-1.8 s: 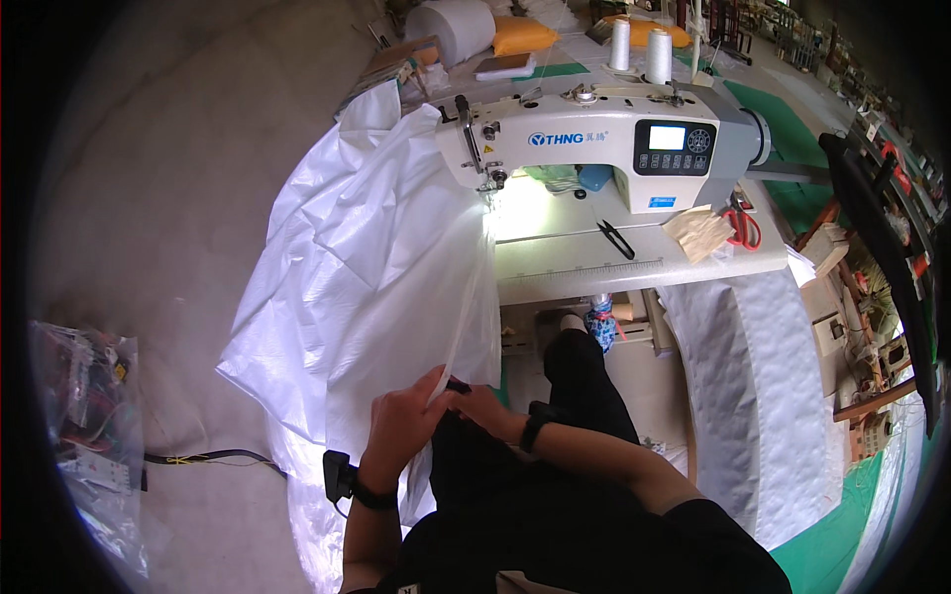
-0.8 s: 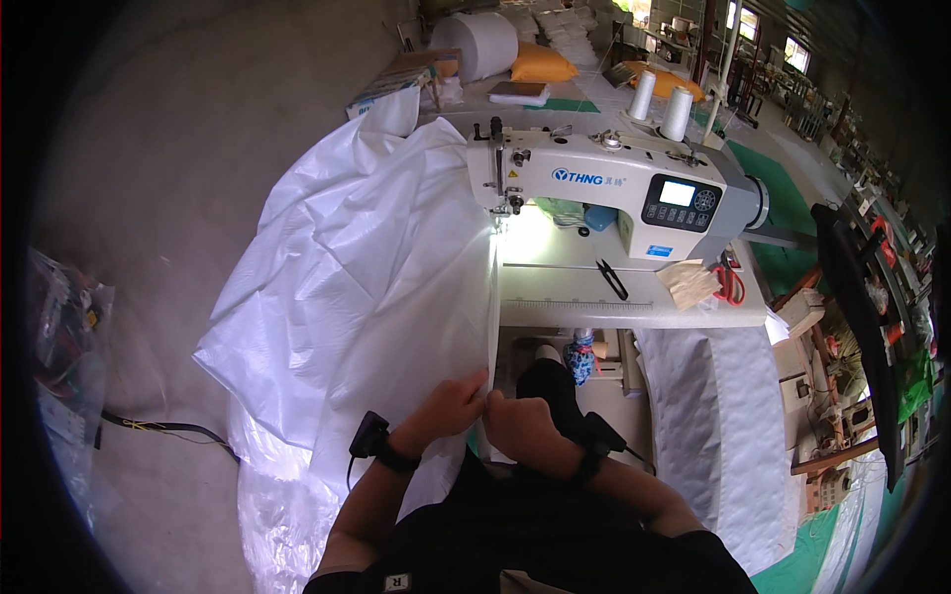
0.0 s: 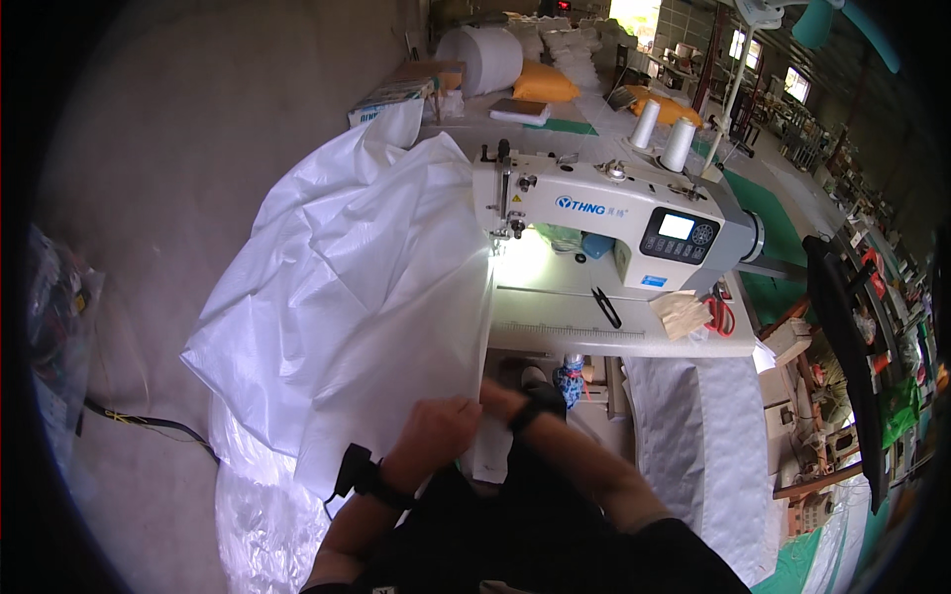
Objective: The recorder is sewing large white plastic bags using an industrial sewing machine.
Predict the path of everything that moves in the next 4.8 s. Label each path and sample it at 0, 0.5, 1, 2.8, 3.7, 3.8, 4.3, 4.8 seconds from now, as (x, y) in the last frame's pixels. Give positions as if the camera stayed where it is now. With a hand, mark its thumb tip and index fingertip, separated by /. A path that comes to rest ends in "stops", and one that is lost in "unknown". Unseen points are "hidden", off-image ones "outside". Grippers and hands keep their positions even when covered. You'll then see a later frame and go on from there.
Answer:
white woven plastic bag: (364, 294) (361, 294) (361, 286) (357, 289) (364, 273) (363, 277) (368, 268) (356, 254)
left hand: (473, 417)/(467, 421) (470, 427)/(469, 429) (466, 403)/(464, 404) (474, 288)/(483, 279) (489, 283)/(489, 280) (487, 280)/(491, 276) (479, 289)/(484, 281) (467, 250)/(476, 242)
right hand: (438, 388)/(439, 383) (500, 317)/(509, 316) (485, 323)/(501, 299) (479, 344)/(469, 349) (500, 298)/(505, 289) (500, 301)/(506, 287) (493, 312)/(500, 289) (488, 287)/(498, 270)

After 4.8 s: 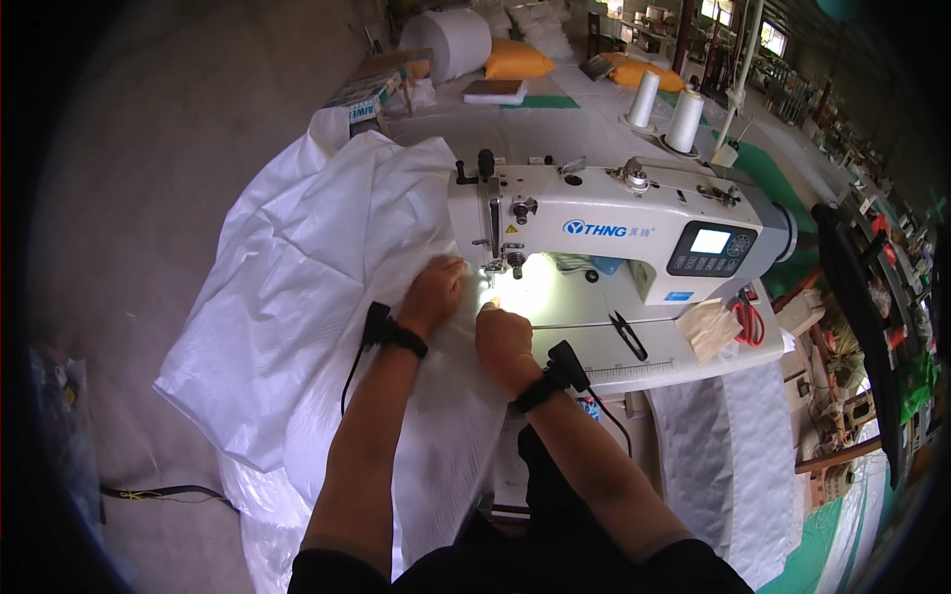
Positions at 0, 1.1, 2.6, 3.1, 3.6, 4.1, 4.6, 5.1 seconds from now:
white woven plastic bag: (327, 304) (318, 308) (318, 398) (287, 464) (123, 366) (317, 80) (425, 160) (425, 160)
white woven plastic bag: hidden hidden hidden hidden (366, 463) (366, 463) (366, 463) (356, 499)
left hand: (456, 280)/(464, 268) (461, 289)/(448, 260) (321, 555)/(332, 554) (300, 546)/(305, 548) (62, 374)/(55, 367) (422, 248)/(429, 228) (324, 452)/(314, 455) (395, 421)/(378, 419)
right hand: (486, 321)/(496, 298) (614, 334)/(620, 322) (326, 276)/(322, 209) (357, 534)/(341, 528) (456, 387)/(454, 346) (455, 389)/(454, 349) (468, 401)/(433, 346) (472, 397)/(445, 346)

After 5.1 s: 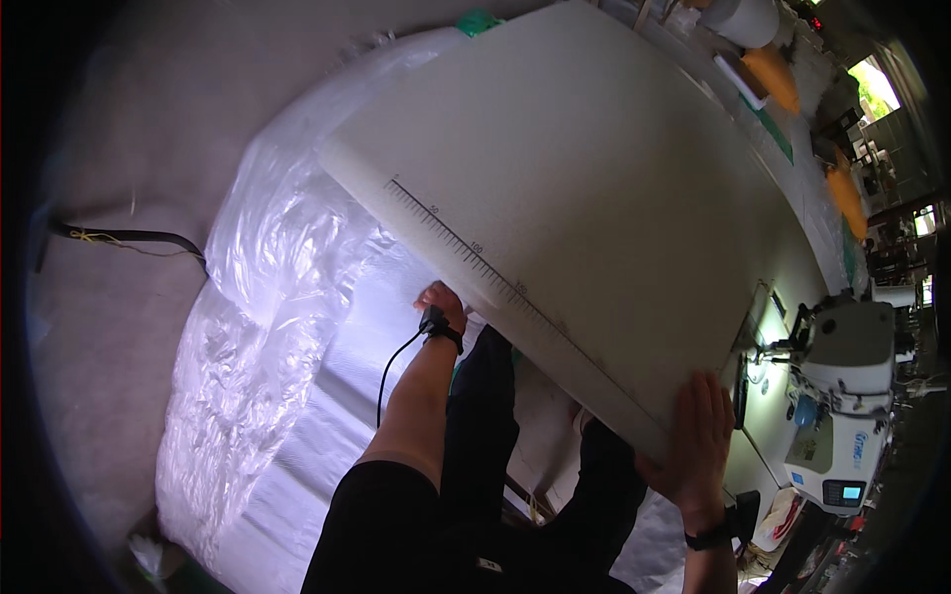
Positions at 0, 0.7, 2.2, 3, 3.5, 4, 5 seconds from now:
white woven plastic bag: (364, 371) (380, 365) outside outside outside outside (584, 489)
left hand: (466, 308)/(448, 290) (324, 285)/(333, 285) outside (251, 521)/(248, 510) outside (357, 581)/(367, 575) (588, 140)/(598, 106)
right hand: (651, 449)/(689, 389) (653, 446)/(693, 392) (315, 460)/(313, 439) outside/(297, 572) outside/(365, 576) outside/(385, 578) (639, 585)/(638, 586)

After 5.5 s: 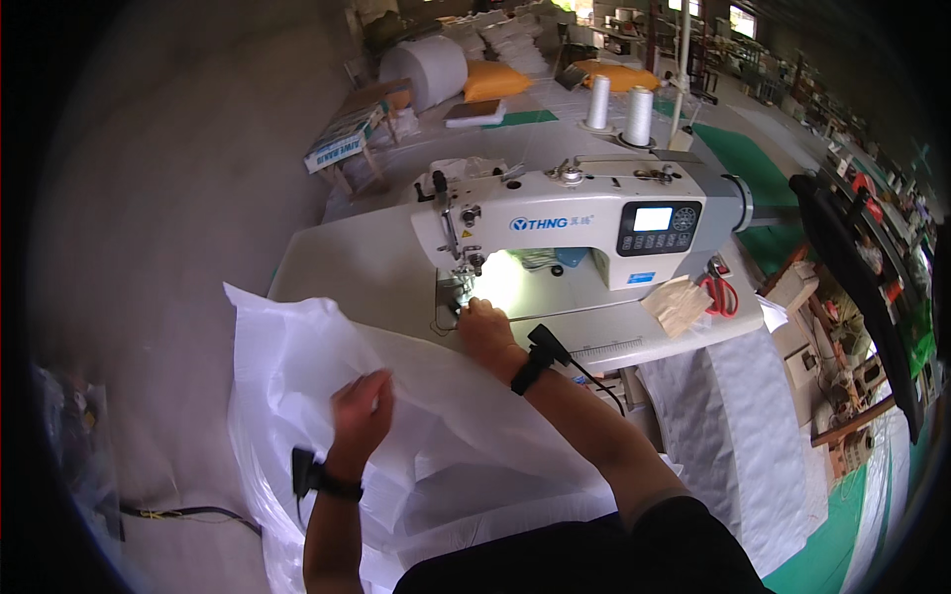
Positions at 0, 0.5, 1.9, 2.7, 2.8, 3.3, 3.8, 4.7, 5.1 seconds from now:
white woven plastic bag: (446, 438) (417, 436) (460, 418) (419, 416) (420, 408) (421, 444) (404, 447) (386, 430) (381, 430)
black thread snips: (461, 307) (570, 284) stops
clear plastic liner bag: hidden hidden hidden hidden hidden (285, 528) (285, 528) (285, 528) (287, 487)
left hand: (384, 385)/(387, 377) (314, 368)/(297, 356) (377, 314)/(363, 295) (373, 311)/(356, 288) (341, 340)/(323, 320) (356, 381)/(335, 363) (348, 494)/(354, 487) (313, 469)/(302, 469) (276, 462)/(279, 466)
right hand: (457, 326)/(468, 319) (494, 406)/(502, 348) (541, 227)/(542, 215) (456, 386)/(456, 346) (495, 386)/(495, 339) (354, 329)/(363, 310) (372, 330)/(368, 299) (375, 329)/(368, 300) unknown

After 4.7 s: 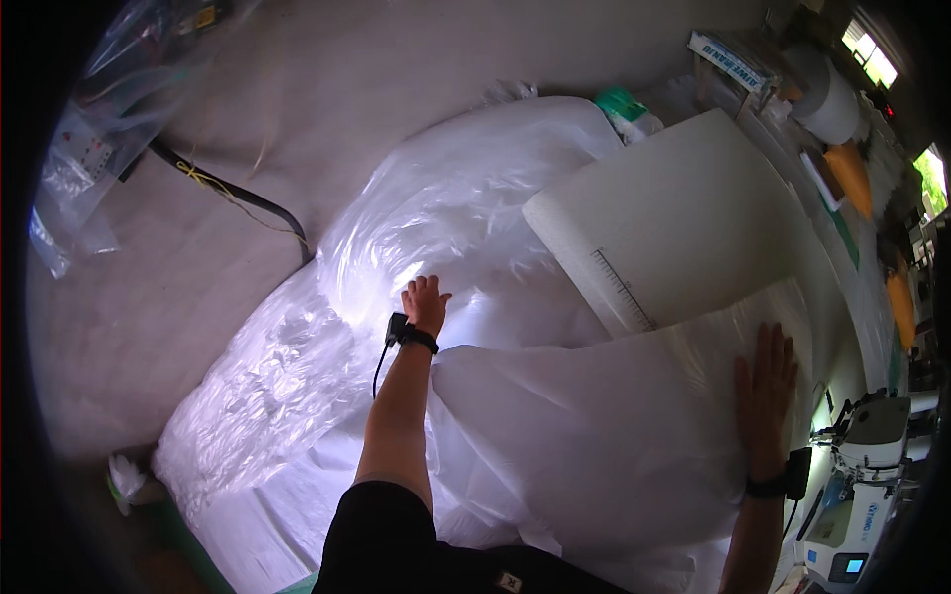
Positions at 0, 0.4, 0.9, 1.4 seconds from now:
clear plastic liner bag: (364, 304) (397, 284) (421, 280) (334, 336)
left hand: (446, 297)/(436, 285) (417, 248)/(414, 253) (412, 243)/(414, 245) (380, 29)/(402, 40)

